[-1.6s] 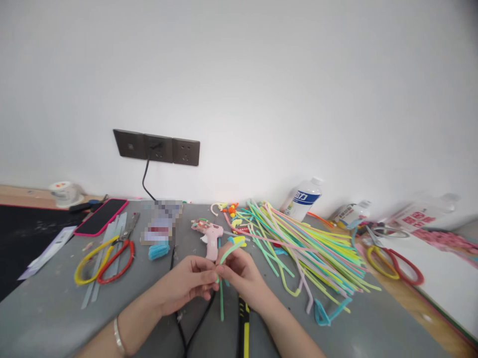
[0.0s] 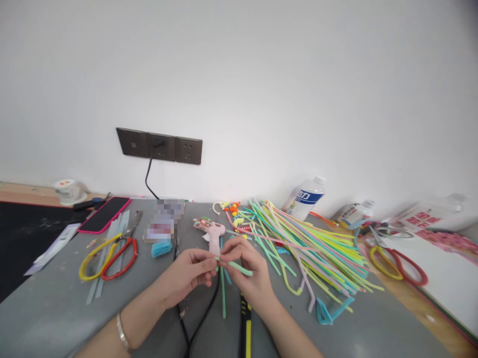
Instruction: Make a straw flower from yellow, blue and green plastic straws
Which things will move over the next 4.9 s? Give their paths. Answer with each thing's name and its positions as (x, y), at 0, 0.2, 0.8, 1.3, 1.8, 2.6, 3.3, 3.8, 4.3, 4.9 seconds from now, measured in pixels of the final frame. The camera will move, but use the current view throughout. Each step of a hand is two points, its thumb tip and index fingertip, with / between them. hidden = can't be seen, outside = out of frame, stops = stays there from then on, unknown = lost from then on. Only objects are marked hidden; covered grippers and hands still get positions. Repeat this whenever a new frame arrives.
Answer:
light green plastic straw: (232, 265) (230, 270) (236, 273) (233, 257) (223, 269) (222, 263) (220, 254) (214, 255) stops
left hand: (221, 262)/(220, 266) (218, 255)/(218, 261) (217, 259)/(217, 267) (220, 258)/(218, 267) (217, 282)/(213, 288) (218, 256)/(214, 266) (216, 252)/(216, 263) (219, 255)/(217, 257) (217, 250)/(213, 262) (215, 254)/(211, 267)
right hand: (222, 262)/(222, 267) (219, 265)/(219, 270) (223, 265)/(218, 268) (222, 257)/(222, 259) (216, 280)/(215, 281) (222, 265)/(226, 273) (220, 258)/(225, 265) (220, 258)/(217, 260) (221, 256)/(222, 265) (216, 259)/(221, 269)

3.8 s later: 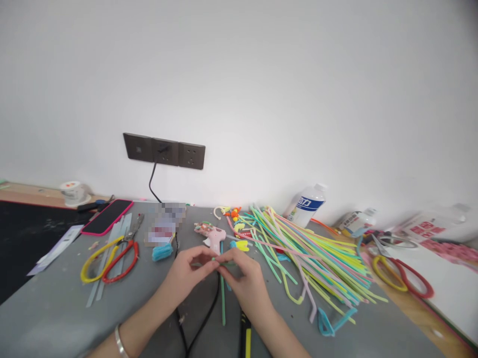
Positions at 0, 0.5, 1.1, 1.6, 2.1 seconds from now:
left hand: (220, 260)/(218, 262) (218, 255)/(214, 266) (216, 259)/(212, 271) (219, 266)/(219, 272) (219, 258)/(220, 256)
right hand: (221, 263)/(217, 265) (222, 261)/(222, 270) (217, 263)/(222, 274) (222, 258)/(223, 266) (226, 257)/(224, 259)

